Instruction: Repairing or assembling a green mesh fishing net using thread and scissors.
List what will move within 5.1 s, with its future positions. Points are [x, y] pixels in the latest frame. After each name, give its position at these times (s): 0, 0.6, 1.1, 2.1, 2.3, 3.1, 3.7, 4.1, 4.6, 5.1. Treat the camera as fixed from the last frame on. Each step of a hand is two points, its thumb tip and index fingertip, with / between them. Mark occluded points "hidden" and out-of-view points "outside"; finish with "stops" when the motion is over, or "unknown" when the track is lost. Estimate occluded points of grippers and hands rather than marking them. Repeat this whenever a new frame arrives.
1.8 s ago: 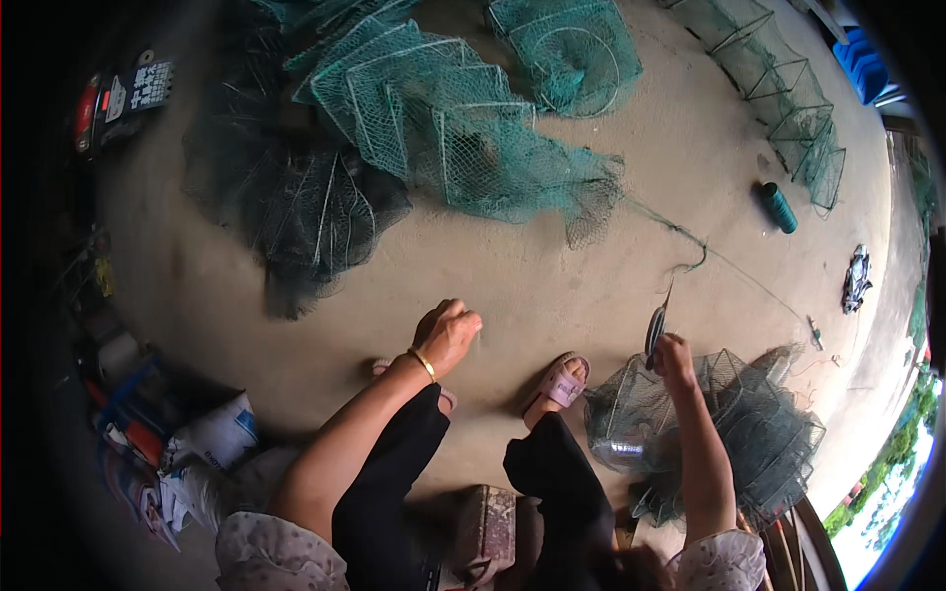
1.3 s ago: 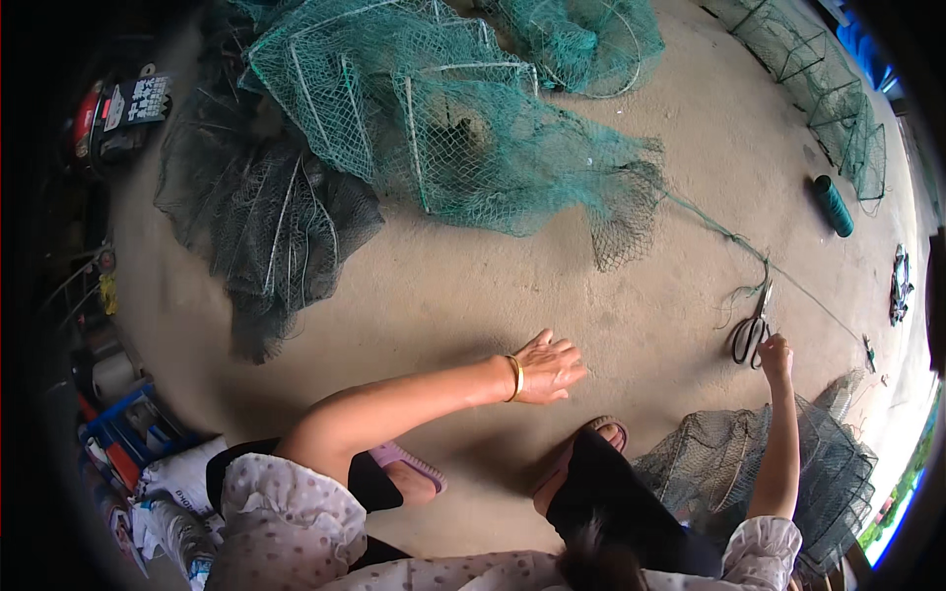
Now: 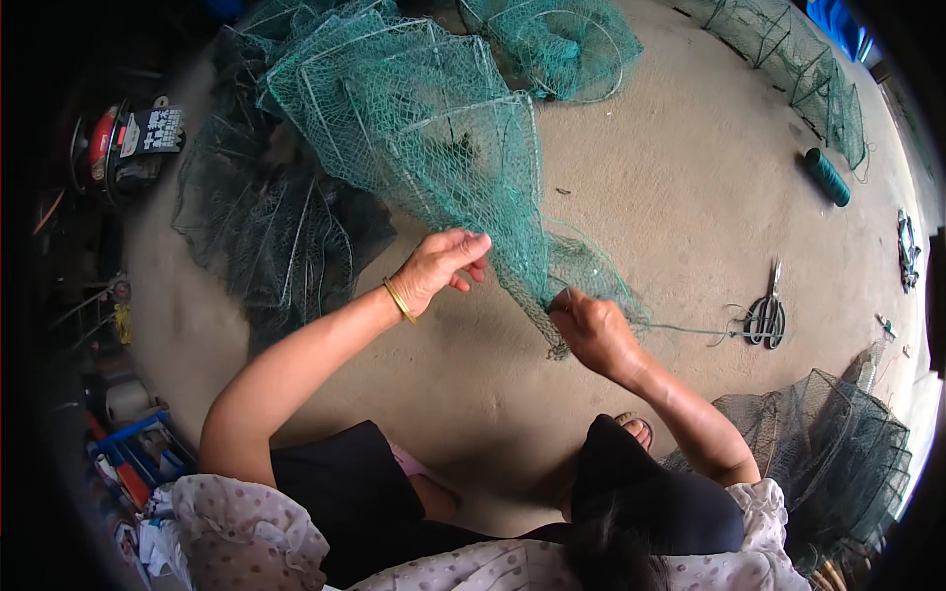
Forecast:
long green mesh fishing net trap: [443, 155] [432, 184] [438, 194] [512, 170] [519, 164] [488, 150] [475, 123] [458, 99] [483, 119] [491, 121]
left hand: [484, 248]/[485, 254] [418, 340]/[415, 350] [420, 373]/[419, 377] [509, 169]/[488, 152] [527, 154]/[505, 140] [515, 130]/[494, 121] [490, 105]/[462, 78] [483, 158]/[493, 132] [438, 255]/[444, 249] [430, 225]/[432, 217]
right hand: [559, 315]/[564, 310] [530, 387]/[531, 384] [516, 421]/[516, 415] [738, 264]/[735, 267] [736, 242]/[735, 244] [649, 253]/[660, 240] [702, 100]/[718, 100] [671, 34]/[685, 33] [756, 206]/[762, 206] [749, 203]/[754, 201]

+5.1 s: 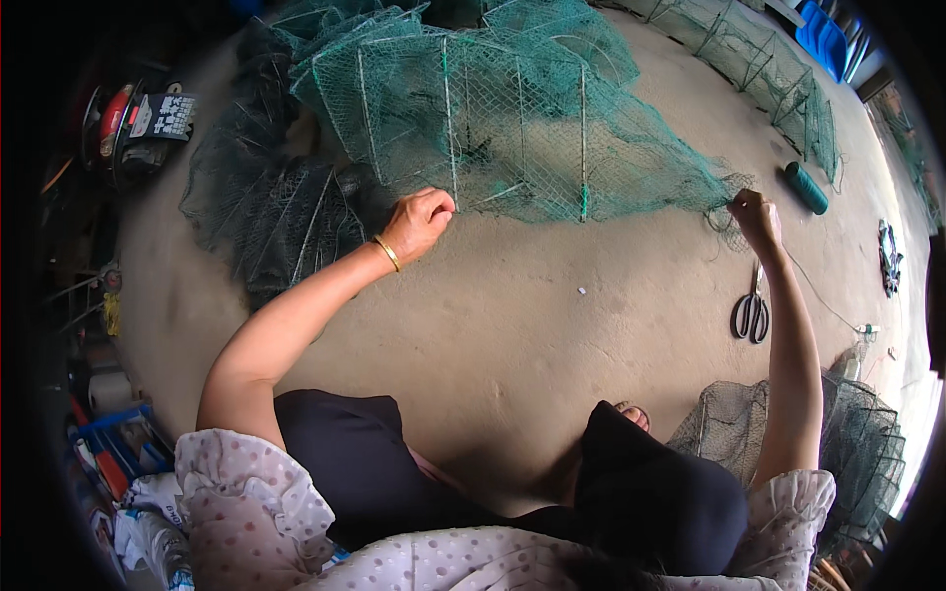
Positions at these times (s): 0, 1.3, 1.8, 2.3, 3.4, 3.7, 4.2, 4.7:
long green mesh fishing net trap: [503, 130] [473, 195] [483, 194] [495, 197] [467, 210] [448, 194] [447, 230] [455, 243]
left hand: [448, 214]/[451, 207] [453, 339]/[460, 324] [535, 333]/[572, 303] [533, 354]/[561, 330] [432, 270]/[456, 230] [358, 255]/[379, 211] [356, 242]/[376, 198] [413, 315]/[409, 308]
right hand: [732, 206]/[736, 206] [634, 393]/[634, 392] [628, 396]/[629, 396] [607, 347]/[603, 311] [605, 378]/[603, 342] [620, 345]/[629, 315] [511, 441]/[511, 430] [508, 455]/[512, 447]

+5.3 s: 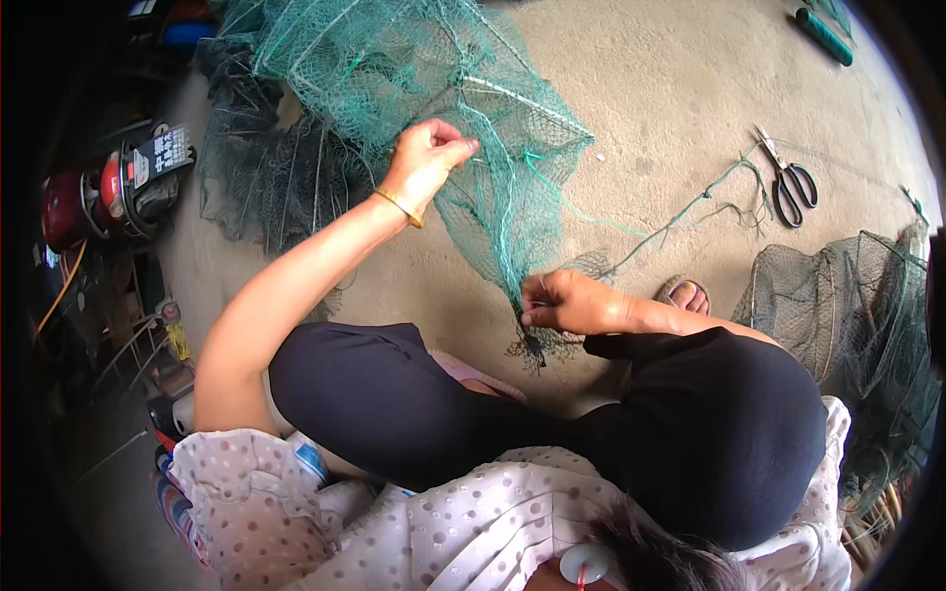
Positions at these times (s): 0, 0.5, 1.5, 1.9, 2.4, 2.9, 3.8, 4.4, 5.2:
long green mesh fishing net trap: [436, 103] [438, 97] [379, 86] [367, 91] [426, 110] [431, 113] [415, 94] [420, 114] [435, 116]
left hand: [475, 143]/[465, 143] [462, 127]/[462, 129] [387, 115]/[387, 123] [371, 137]/[379, 150] [429, 149]/[429, 160] [401, 150]/[403, 160] [358, 167]/[363, 183] [369, 177]/[379, 188] [391, 179]/[405, 198]
right hand: [529, 320]/[533, 314] [511, 205]/[523, 218] [510, 113]/[533, 116] [485, 145]/[522, 144] [545, 180]/[574, 190] [739, 159]/[732, 159] unknown

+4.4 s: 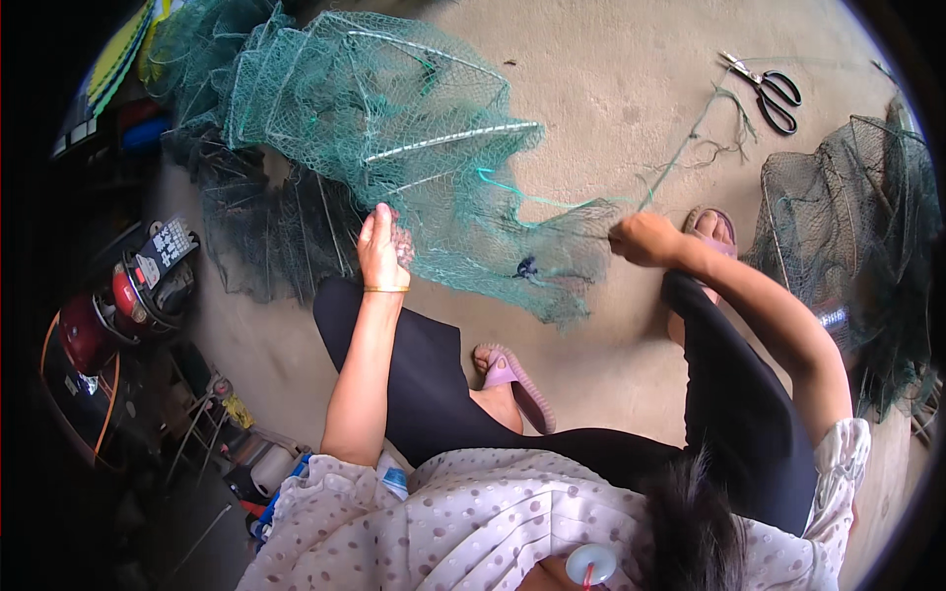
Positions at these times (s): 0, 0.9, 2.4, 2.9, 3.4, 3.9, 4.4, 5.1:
long green mesh fishing net trap: [406, 133] [423, 132] [453, 147] [435, 153] [414, 164] [396, 173] [380, 142] [410, 119]
left hand: [381, 206]/[393, 213] [403, 202]/[421, 215] [427, 180]/[441, 194] [426, 244]/[438, 257] [435, 278]/[439, 293] [485, 322]/[473, 341] [558, 284]/[544, 292] [634, 190]/[625, 199]
right hand: [613, 249]/[621, 246] [544, 251]/[561, 241] [662, 196]/[674, 208] [628, 258]/[637, 268] [608, 311]/[614, 311] [612, 292]/[618, 288] [553, 185]/[568, 175] [573, 99]/[576, 92]

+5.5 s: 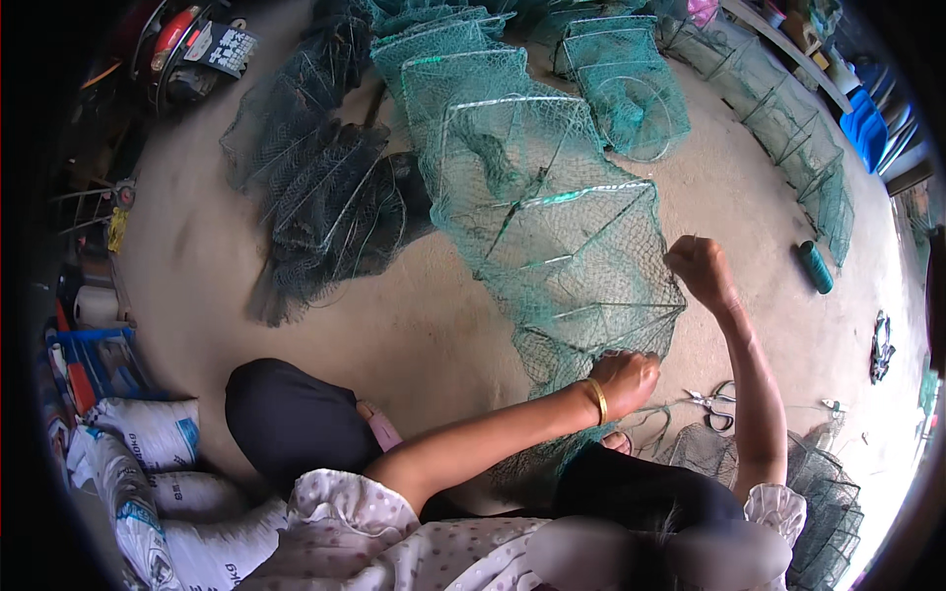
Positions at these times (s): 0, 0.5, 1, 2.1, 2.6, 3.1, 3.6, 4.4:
long green mesh fishing net trap: [540, 207] [547, 198] [565, 185] [580, 198] [569, 202] [580, 200] [583, 202] [588, 207]
left hand: [653, 376]/[641, 374] [687, 364]/[679, 356] [523, 208]/[513, 189] [650, 345]/[658, 307] [625, 280]/[638, 249] [612, 248]/[632, 222] [603, 247]/[623, 217] [615, 244]/[636, 217]
right hand: [670, 259]/[673, 259] [682, 229]/[687, 229] [687, 219]/[688, 217] [703, 209]/[701, 210] [812, 267]/[809, 256] [678, 357]/[689, 344] [725, 342]/[725, 342] [760, 339]/[763, 335]

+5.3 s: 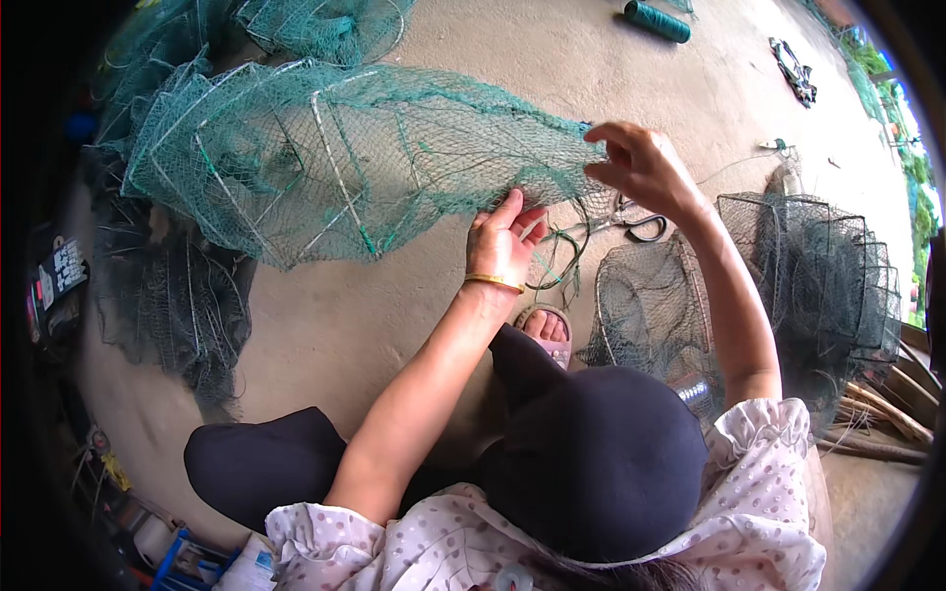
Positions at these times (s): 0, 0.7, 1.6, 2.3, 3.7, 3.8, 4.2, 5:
long green mesh fishing net trap: [333, 163] [345, 164] [349, 152] [336, 162] [311, 125] [310, 124] [318, 123] [341, 114]
left hand: [513, 189]/[518, 190] [525, 223]/[526, 228] [529, 250]/[529, 260] [525, 262]/[529, 272] [324, 226]/[334, 229] [325, 226]/[335, 229] [332, 228]/[338, 231] [300, 132]/[223, 129]
right hand: [593, 174]/[595, 150] [549, 89]/[556, 88] [555, 72]/[564, 74] [584, 83]/[593, 89] [616, 76]/[626, 81] [615, 77]/[626, 82] [619, 82]/[625, 85] [602, 109]/[612, 110]

